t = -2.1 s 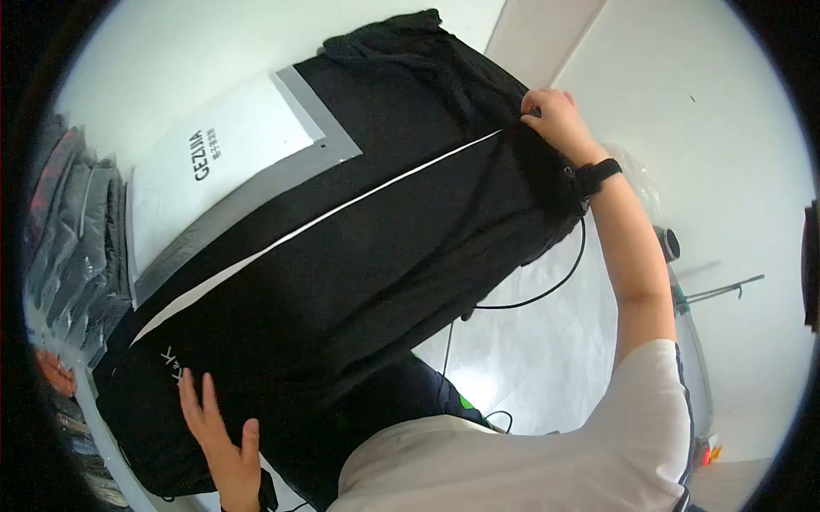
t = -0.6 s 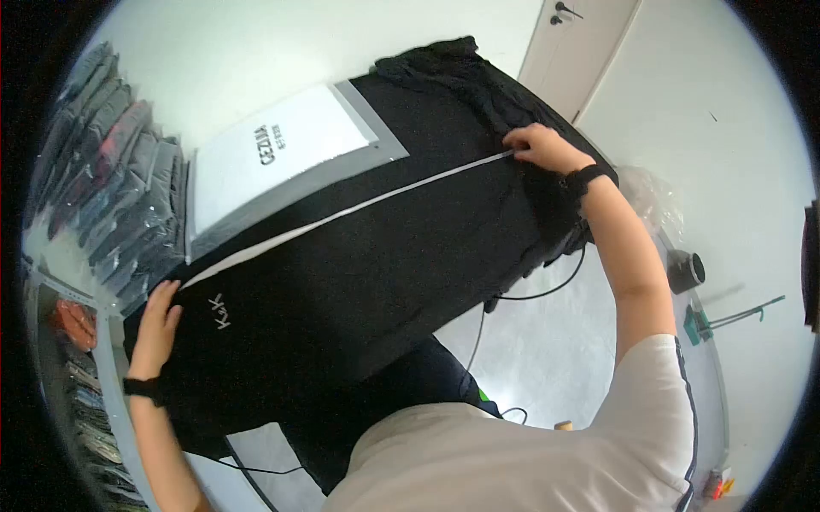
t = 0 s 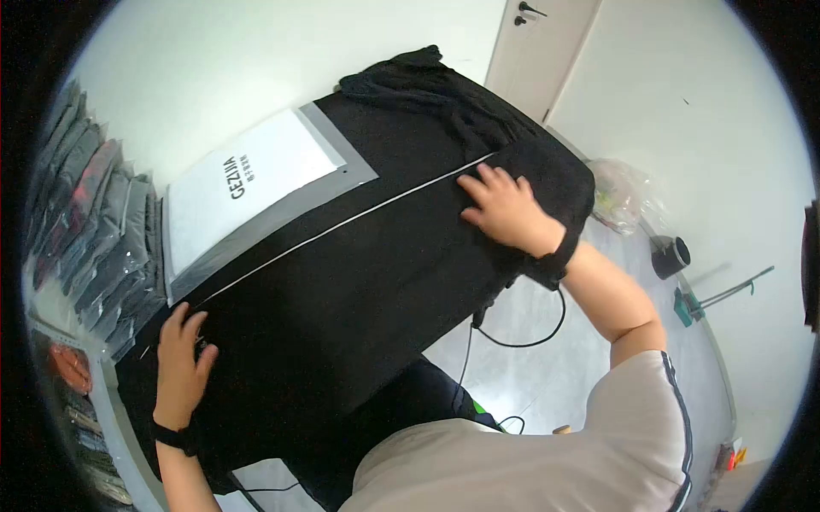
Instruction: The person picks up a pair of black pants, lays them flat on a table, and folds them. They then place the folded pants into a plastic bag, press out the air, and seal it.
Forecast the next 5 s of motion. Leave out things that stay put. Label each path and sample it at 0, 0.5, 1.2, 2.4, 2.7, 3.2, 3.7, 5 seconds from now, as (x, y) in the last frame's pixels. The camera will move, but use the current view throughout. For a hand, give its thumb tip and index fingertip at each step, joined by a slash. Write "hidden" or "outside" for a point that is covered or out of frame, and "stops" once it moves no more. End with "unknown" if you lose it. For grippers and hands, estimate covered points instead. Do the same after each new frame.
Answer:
black pants with white stripe: (352, 288) (366, 288) (312, 315) (260, 381) (264, 378) (280, 349) (364, 286) (285, 355)
right hand: (470, 211)/(469, 177) (539, 171)/(553, 158) (569, 168)/(557, 174) (350, 393)/(320, 378) (335, 330)/(339, 317) (350, 326)/(362, 307) (575, 188)/(583, 191) (364, 317)/(323, 293)

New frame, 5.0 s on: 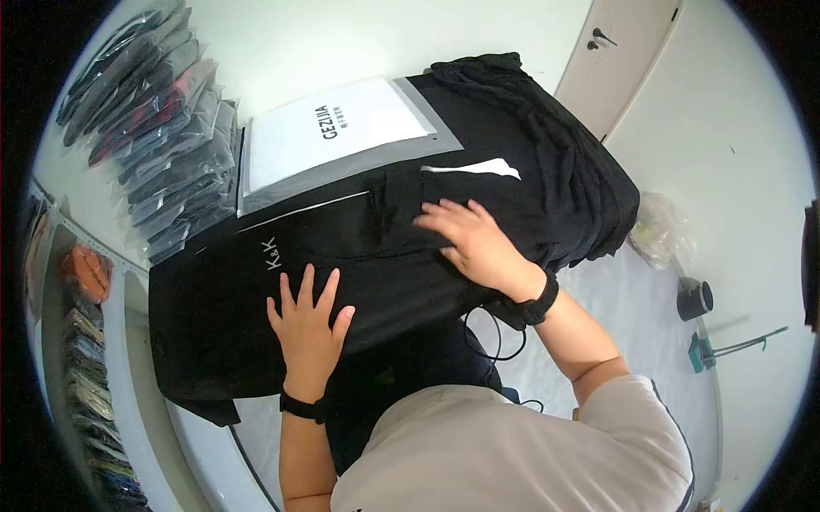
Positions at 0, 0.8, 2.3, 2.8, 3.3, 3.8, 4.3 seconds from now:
black pants with white stripe: (365, 269) (416, 235) (455, 218) (429, 230) (393, 244) stops
left hand: (347, 310)/(333, 273) (509, 157)/(498, 156) (517, 161)/(503, 170) (461, 126)/(448, 125) (415, 190)/(408, 178) (406, 189)/(397, 187) (404, 187)/(375, 185)
right hand: (446, 249)/(420, 218) (549, 210)/(552, 213) (538, 228)/(544, 224) (536, 228)/(544, 221) (471, 242)/(463, 213) (461, 268)/(450, 244) (505, 171)/(500, 169)

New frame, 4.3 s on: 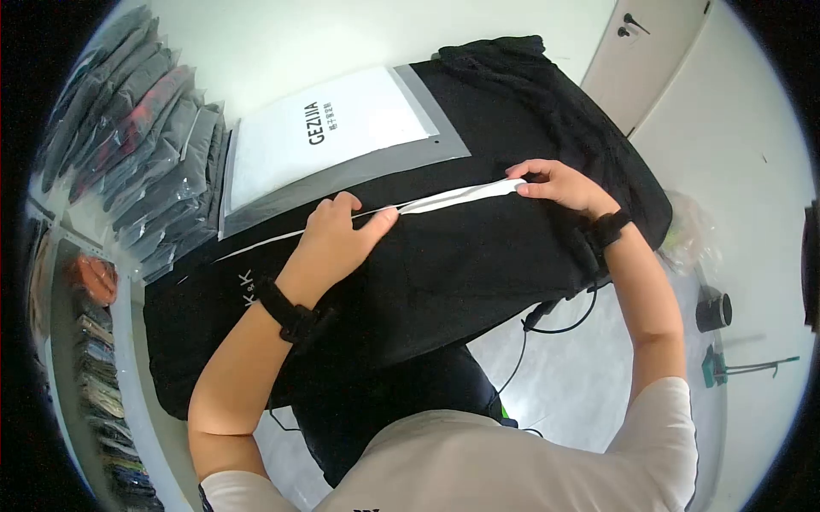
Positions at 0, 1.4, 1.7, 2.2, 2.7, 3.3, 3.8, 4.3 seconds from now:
black pants with white stripe: (384, 282) (330, 297) (311, 310) (235, 358) (239, 353) (317, 312) (335, 314) (333, 324)
left hand: (387, 219)/(357, 211) (405, 356)/(399, 310) (404, 359)/(396, 311) (397, 353)/(370, 310) (400, 356)/(371, 315) (398, 353)/(375, 306) (334, 353)/(314, 318) (333, 349)/(317, 316)
right hand: (519, 191)/(512, 187) (564, 255)/(548, 242) (498, 263)/(487, 249) (302, 383)/(253, 337) (291, 354)/(258, 316) (517, 287)/(501, 293) (403, 312)/(400, 275) (399, 280)/(389, 240)

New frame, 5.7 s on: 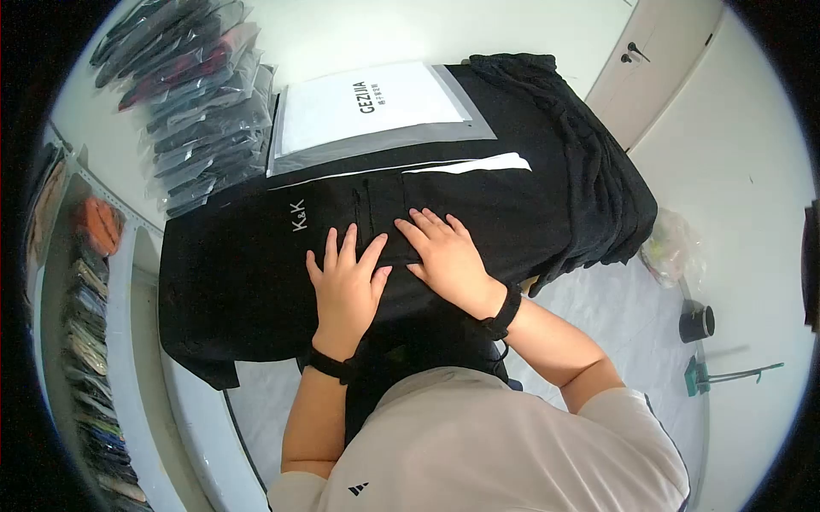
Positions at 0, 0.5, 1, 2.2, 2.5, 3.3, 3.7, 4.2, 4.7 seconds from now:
black pants with white stripe: (378, 243) (439, 228) (452, 231) (381, 247) (379, 244) (367, 229) (337, 250) (419, 222) (484, 222)
left hand: (385, 268)/(379, 236) (382, 269)/(366, 232) (374, 266)/(362, 229) (189, 321)/(184, 314) (181, 280)/(172, 292) (70, 273)/(84, 267) (73, 279)/(87, 272) outside (491, 164)/(486, 152)
right hand: (412, 265)/(401, 222) (634, 146)/(616, 142) (649, 193)/(640, 192) (623, 203)/(629, 197) (621, 188)/(633, 182) (611, 135)/(605, 137) (544, 181)/(548, 156) (558, 188)/(536, 186) (569, 157)/(553, 170)

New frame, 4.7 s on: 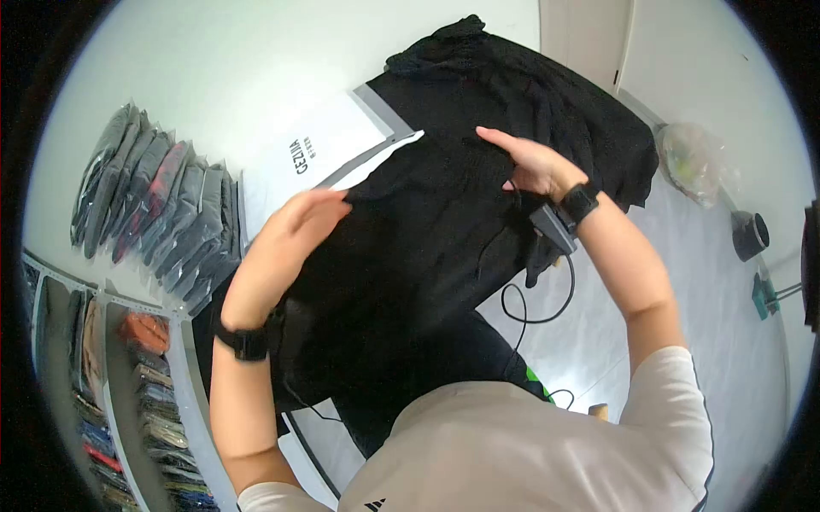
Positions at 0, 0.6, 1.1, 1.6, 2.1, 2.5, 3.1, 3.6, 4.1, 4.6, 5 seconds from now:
black pants with white stripe: (410, 250) (398, 257) (389, 262) (356, 275) (358, 291) (346, 283) (349, 288) (342, 294) (332, 292) (368, 276) (363, 266)
left hand: (335, 223)/(343, 202) (331, 368)/(311, 324) (327, 370)/(329, 355) (328, 373)/(319, 363) (329, 381)/(323, 377) (329, 381)/(315, 375) (325, 381)/(314, 378) (321, 390)/(317, 391) (366, 365)/(377, 345) (380, 363)/(382, 353) (377, 358)/(368, 343)
right hand: (478, 135)/(475, 156) (502, 136)/(497, 136) (487, 149)/(496, 136) (296, 235)/(308, 218) (270, 249)/(275, 240) (353, 204)/(352, 184) (265, 284)/(271, 267) (248, 265)/(257, 255) (424, 292)/(385, 276) (433, 317)/(395, 320) (414, 310)/(399, 303)

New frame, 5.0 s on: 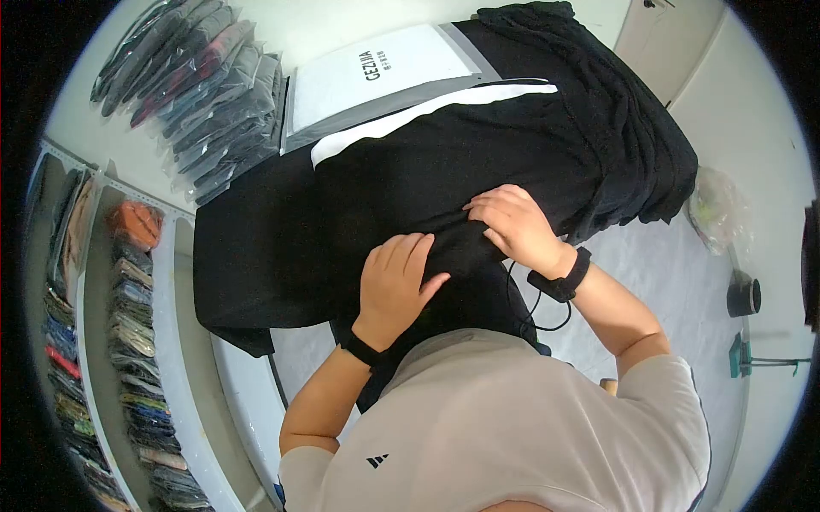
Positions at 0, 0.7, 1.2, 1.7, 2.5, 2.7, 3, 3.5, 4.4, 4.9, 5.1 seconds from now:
black pants with white stripe: (448, 173) (441, 176) (453, 169) (463, 165) (567, 137) (576, 136) (562, 135) (537, 128) (531, 118) (532, 123) (537, 135)
left hand: (434, 274)/(434, 253) (404, 204)/(390, 220) (331, 219)/(314, 217) (346, 176)/(351, 177) (567, 93)/(564, 73) (568, 141)/(577, 115) (557, 168)/(558, 136) (471, 90)/(469, 95) (460, 106)/(457, 105) (453, 96)/(447, 103) (454, 92)/(450, 93)
right hand: (485, 232)/(475, 220) (463, 197)/(469, 184) (426, 240)/(418, 205) (408, 244)/(420, 188) (587, 147)/(566, 138) (592, 149)/(578, 140) (590, 173)/(579, 190) (589, 135)/(596, 116) (512, 192)/(508, 175) (516, 209)/(520, 201) (535, 192)/(538, 180)

